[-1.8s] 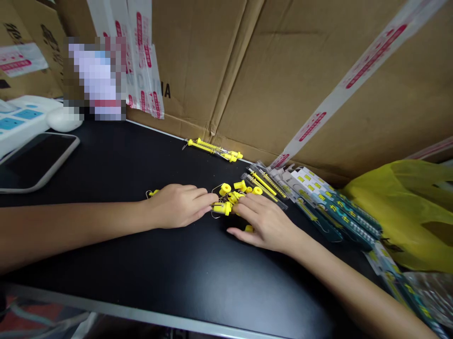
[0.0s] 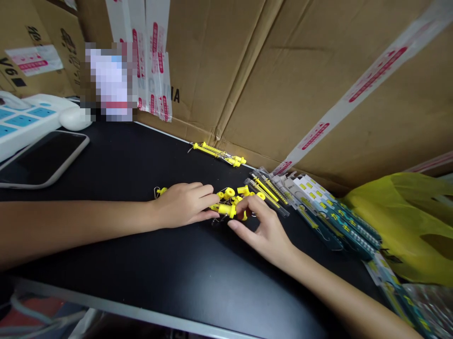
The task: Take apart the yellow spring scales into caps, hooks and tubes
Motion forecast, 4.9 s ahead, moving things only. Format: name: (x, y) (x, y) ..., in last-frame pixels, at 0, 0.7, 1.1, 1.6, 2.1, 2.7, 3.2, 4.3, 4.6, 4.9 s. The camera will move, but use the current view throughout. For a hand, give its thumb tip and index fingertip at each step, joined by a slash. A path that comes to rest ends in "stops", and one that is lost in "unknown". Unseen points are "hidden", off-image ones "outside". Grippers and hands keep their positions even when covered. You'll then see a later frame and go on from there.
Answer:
yellow spring scale with clear tube: (194, 202) (195, 205) (195, 204) (192, 205) (194, 208) (196, 217) (193, 218) stops
yellow end cap: (227, 210) (229, 216) (228, 213) (226, 214) (226, 220) (226, 234) (227, 230) (220, 235) stops
metal wire hanging loop: hidden (217, 224) (224, 224) (223, 229) (222, 234) (224, 250) (229, 248) (226, 253) stops
left hand: (218, 214)/(213, 204) (219, 218)/(218, 208) (218, 216)/(219, 204) (216, 217)/(223, 205) (216, 219)/(221, 209) (220, 237)/(220, 219) (220, 229)/(221, 224) (216, 236)/(214, 225) stops
right hand: (230, 220)/(238, 219) (223, 226)/(230, 217) (219, 232)/(222, 236) (221, 232)/(224, 241) (227, 238)/(225, 243) (231, 235)/(226, 227) (229, 231)/(228, 230) (222, 236)/(224, 237) (223, 234)/(229, 241) (225, 234)/(225, 238)

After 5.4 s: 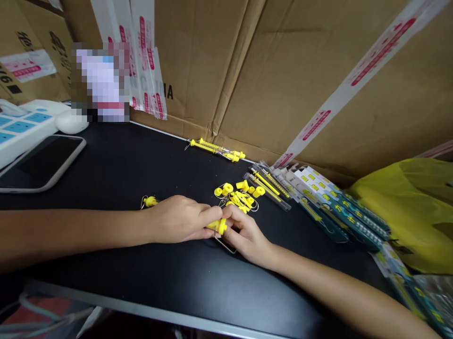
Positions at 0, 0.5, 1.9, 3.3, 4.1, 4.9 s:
yellow spring scale with clear tube: (184, 214) (185, 209) (184, 209) (182, 213) (185, 213) (177, 196)
yellow end cap: (218, 226) (217, 217) (220, 220) (219, 223) (224, 221) (214, 197)
metal wire hanging loop: (225, 244) (226, 236) (230, 238) (231, 237) (233, 236) (220, 217)
left hand: (213, 229)/(207, 223) (215, 223)/(213, 208) (215, 224)/(211, 212) (213, 227)/(211, 218) (217, 223)/(222, 211) (208, 202)/(209, 197)
right hand: (220, 226)/(220, 228) (222, 220)/(218, 216) (220, 219)/(219, 220) (220, 225)/(224, 224) (221, 222)/(225, 220) (223, 210)/(217, 201)

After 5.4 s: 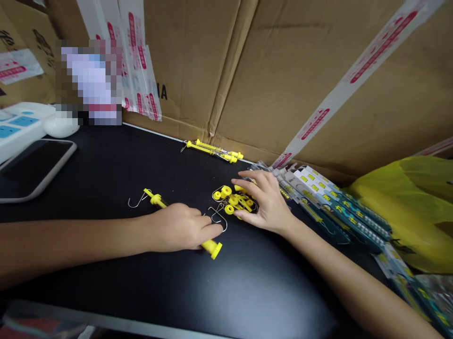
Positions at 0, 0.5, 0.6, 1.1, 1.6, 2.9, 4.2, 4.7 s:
yellow spring scale with clear tube: (181, 221) (174, 203) (172, 199) (163, 182) (168, 195) (178, 211) (174, 205) (171, 205)
yellow end cap: (212, 249) (209, 222) (208, 217) (200, 196) (206, 211) (221, 220) (231, 212) (229, 211)
metal wire hanging loop: (219, 220) (219, 220) (219, 220) (209, 197) hidden (199, 192) (199, 192) hidden
pile of yellow caps with hooks: (235, 199) (231, 200) (230, 198) (219, 187) (218, 183) (225, 184) stops
left hand: (201, 235)/(213, 230) (197, 212)/(202, 211) (195, 210)/(199, 209) (190, 194)/(193, 191) (198, 210)/(197, 202) (213, 224)/(214, 215) (211, 217)/(210, 209) (208, 217)/(206, 211)
right hand: (232, 213)/(233, 182) (225, 213)/(224, 186) (224, 211)/(222, 185) (211, 197)/(209, 177) (227, 185)/(221, 173) (220, 229)/(223, 221) (233, 211)/(229, 208) (226, 215)/(221, 207)

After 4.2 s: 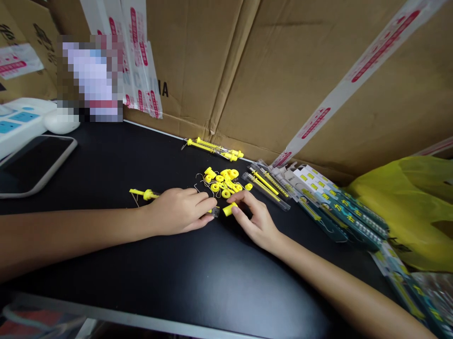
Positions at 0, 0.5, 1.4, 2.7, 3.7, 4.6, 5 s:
left hand: (211, 214)/(210, 206) (207, 214)/(205, 208) (209, 216)/(221, 209) (211, 216)/(214, 208) (226, 206)/(224, 205) (225, 208)/(221, 207) (223, 214)/(216, 214)
right hand: (232, 208)/(229, 205) (226, 212)/(220, 204) (236, 197)/(234, 201) (228, 216)/(225, 210) (232, 203)/(235, 205) (235, 203)/(237, 204) (239, 196)/(238, 196)

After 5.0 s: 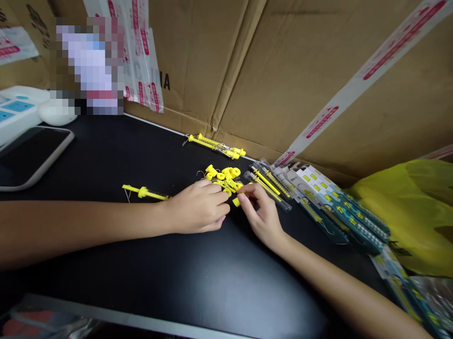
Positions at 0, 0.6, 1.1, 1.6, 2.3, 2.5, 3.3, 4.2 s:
left hand: (224, 214)/(217, 213) (231, 244)/(225, 236) (231, 247)/(226, 235) (231, 248)/(224, 236) (232, 248)/(224, 236) (232, 247)/(224, 235) (231, 246)/(226, 236) (230, 250)/(226, 236)

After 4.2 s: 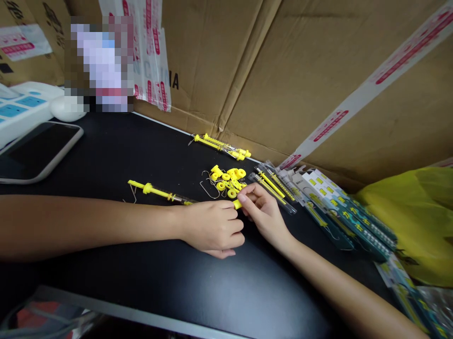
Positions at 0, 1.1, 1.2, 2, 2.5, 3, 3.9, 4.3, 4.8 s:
left hand: (235, 250)/(230, 236) (237, 244)/(229, 235) (237, 244)/(229, 235) (236, 247)/(229, 235) (238, 238)/(228, 232) (240, 226)/(231, 224) (241, 203)/(235, 206) (238, 203)/(233, 207) (234, 201)/(230, 205)
right hand: (239, 195)/(243, 199) (244, 191)/(247, 195) (245, 190)/(247, 195) (240, 193)/(243, 198) (244, 190)/(247, 194) (249, 189)/(250, 193) (249, 196)/(251, 195) stops

